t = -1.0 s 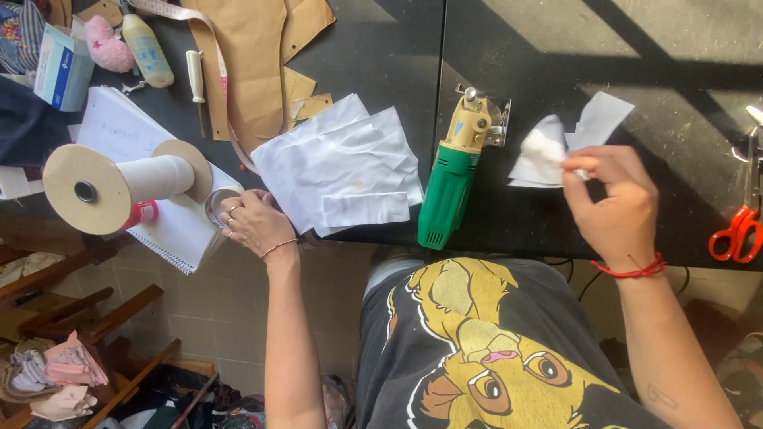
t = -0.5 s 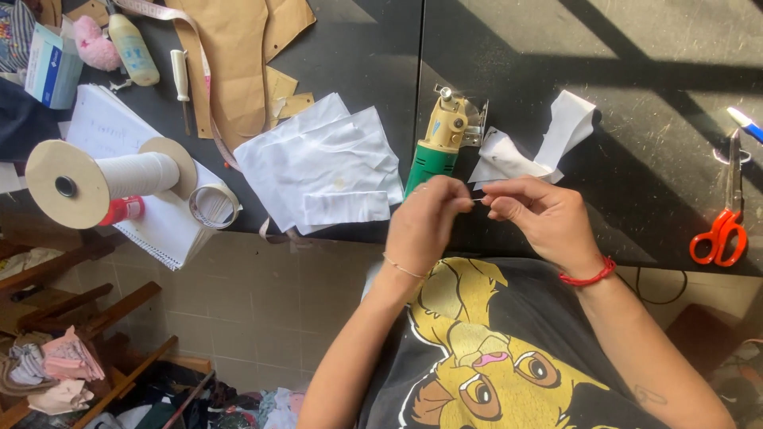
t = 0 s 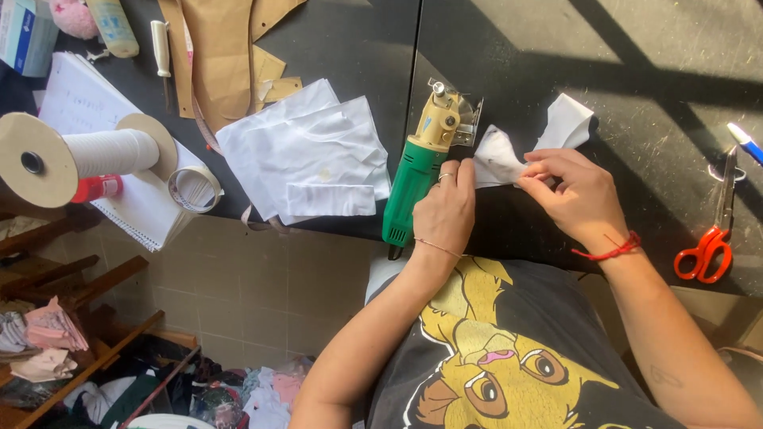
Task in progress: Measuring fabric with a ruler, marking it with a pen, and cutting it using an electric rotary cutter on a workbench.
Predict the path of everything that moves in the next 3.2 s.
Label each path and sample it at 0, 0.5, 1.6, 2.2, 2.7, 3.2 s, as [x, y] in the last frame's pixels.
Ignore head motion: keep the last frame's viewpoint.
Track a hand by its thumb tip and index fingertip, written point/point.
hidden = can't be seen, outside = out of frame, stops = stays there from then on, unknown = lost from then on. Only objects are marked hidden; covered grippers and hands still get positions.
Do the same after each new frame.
small folded white fabric piece: [498, 158] [510, 137] [470, 106] stops
left hand: [463, 180]/[466, 172] [478, 157]/[468, 164] [441, 166]/[423, 122] stops
right hand: [524, 180]/[528, 171] [532, 160]/[531, 164] [461, 114]/[467, 107] [461, 104]/[466, 102] [470, 115]/[473, 107] [461, 121]/[466, 116]

